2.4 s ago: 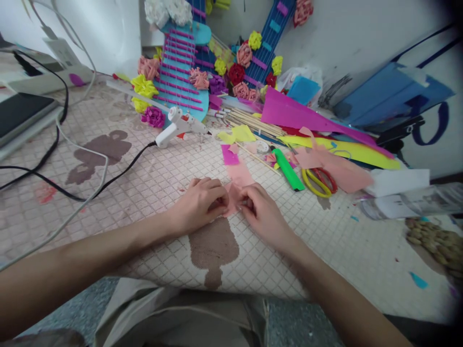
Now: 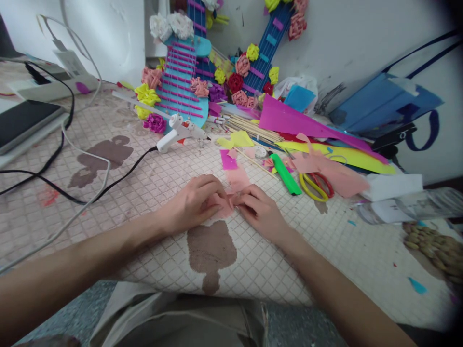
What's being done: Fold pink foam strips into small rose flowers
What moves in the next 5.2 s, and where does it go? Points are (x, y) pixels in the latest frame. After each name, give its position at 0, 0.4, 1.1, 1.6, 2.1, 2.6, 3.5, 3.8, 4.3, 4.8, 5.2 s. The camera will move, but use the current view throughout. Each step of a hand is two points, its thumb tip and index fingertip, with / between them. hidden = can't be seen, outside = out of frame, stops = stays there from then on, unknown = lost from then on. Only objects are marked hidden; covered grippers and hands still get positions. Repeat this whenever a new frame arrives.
left hand: (218, 203)/(225, 201) (214, 199)/(217, 202) (218, 213)/(219, 200) (216, 206)/(215, 208) (214, 206)/(212, 207) (215, 204)/(212, 206) (216, 202)/(212, 203) (215, 200)/(217, 204) (220, 202)/(217, 203) (220, 202)/(217, 202) (212, 200)/(215, 193)

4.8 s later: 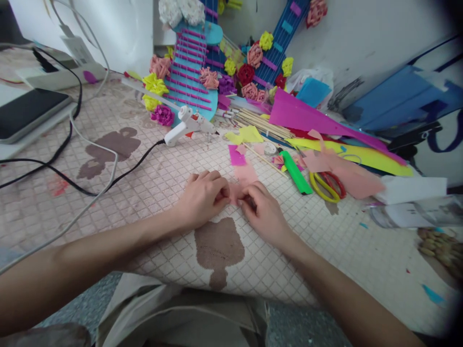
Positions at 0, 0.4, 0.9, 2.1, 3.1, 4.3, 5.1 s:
small pink foam piece: (235, 193) (232, 194) (234, 193) (229, 199) (233, 178) (244, 190) (238, 199)
left hand: (228, 198)/(225, 198) (220, 196)/(223, 189) (224, 179)/(227, 175) (240, 192)/(236, 190) (228, 174)/(227, 170) (228, 188)/(237, 187) (228, 194)/(231, 198)
right hand: (243, 201)/(240, 201) (248, 202)/(244, 200) (256, 193)/(251, 192) (248, 197)/(241, 191) (249, 191)/(246, 192) (251, 192)/(250, 186) (247, 212)/(245, 207)

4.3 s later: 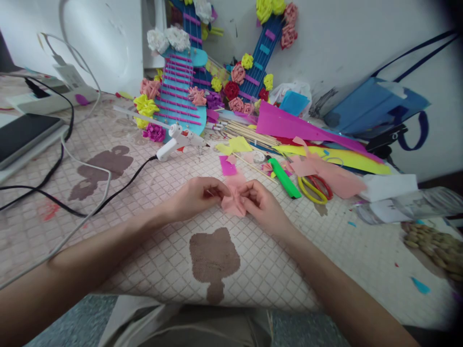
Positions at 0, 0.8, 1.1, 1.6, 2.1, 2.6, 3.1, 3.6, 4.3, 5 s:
small pink foam piece: (235, 200) (231, 208) (227, 209) stops
left hand: (220, 199)/(229, 197) (220, 205)/(223, 208) (222, 207)/(225, 205) (218, 210)/(218, 211) (218, 208)/(217, 210) stops
right hand: (242, 201)/(241, 195) (240, 221)/(238, 217) (237, 217)/(234, 217) (239, 215)/(234, 216) (239, 213)/(236, 215) (238, 212)/(237, 214) (237, 211)/(238, 216) (237, 212)/(237, 214) stops

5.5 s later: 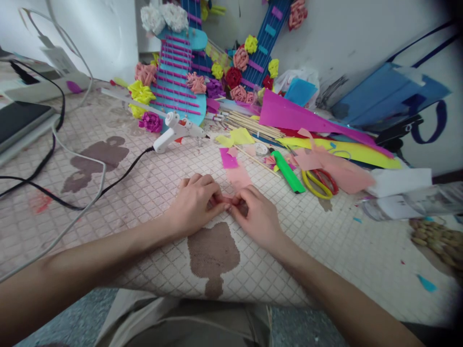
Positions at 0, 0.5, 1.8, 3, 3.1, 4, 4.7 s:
left hand: (226, 204)/(217, 203) (216, 200)/(218, 194) (221, 195)/(218, 198) (231, 199)/(228, 192) (229, 199)/(226, 196) (219, 196)/(218, 197) (220, 198)/(217, 200)
right hand: (232, 205)/(235, 205) (242, 207)/(237, 202) (239, 200)/(238, 204) (240, 198)/(238, 201) (239, 198)/(238, 201) (236, 200)/(233, 195) (235, 201)/(236, 204)

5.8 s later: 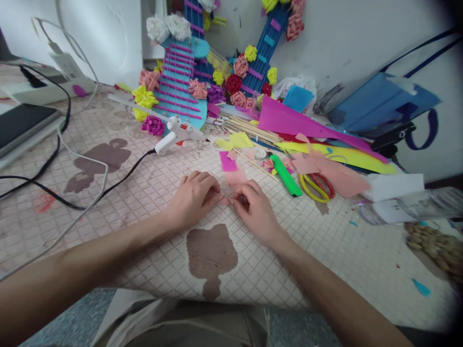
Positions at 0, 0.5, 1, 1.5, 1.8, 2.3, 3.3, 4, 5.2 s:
small pink foam piece: (225, 201) (229, 197) (231, 195) (231, 193) (229, 193) (228, 198) (230, 193) (268, 156) (268, 161)
left hand: (221, 198)/(218, 195) (225, 197)/(224, 199) (224, 194)/(223, 197) (224, 191)/(222, 194) (223, 190)/(222, 193) (226, 196)/(227, 197) (223, 191)/(222, 189) (270, 149)/(265, 156) (264, 160)/(266, 157)
right hand: (235, 199)/(235, 202) (230, 203)/(230, 199) (238, 195)/(233, 193) (233, 201)/(232, 194) (236, 197)/(234, 201) (232, 199)/(231, 202) (237, 197)/(237, 202) (288, 178)/(292, 168) (288, 178)/(289, 170)

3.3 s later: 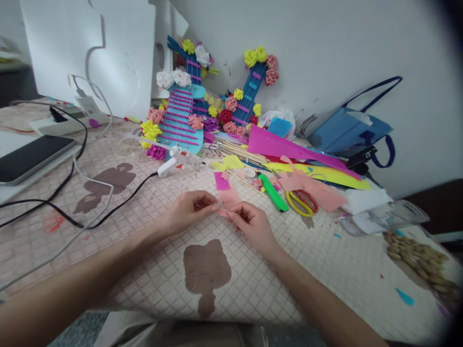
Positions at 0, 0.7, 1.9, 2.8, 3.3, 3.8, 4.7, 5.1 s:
small pink foam piece: (224, 210) (256, 176) (257, 180) stops
large peach-pink foam sheet: (315, 190) (315, 190) (315, 190) (319, 188) (320, 194) (302, 176) (329, 169) (296, 178)
left hand: (217, 208)/(216, 207) (256, 171)/(253, 177) (253, 179)/(255, 177) (226, 201)/(228, 203) stops
right hand: (229, 213)/(230, 218) (275, 195)/(278, 186) (275, 195)/(275, 187) (297, 186)/(292, 187) (286, 170)/(288, 168) (312, 167)/(309, 172) (340, 174)/(338, 172) (318, 171)/(315, 176)

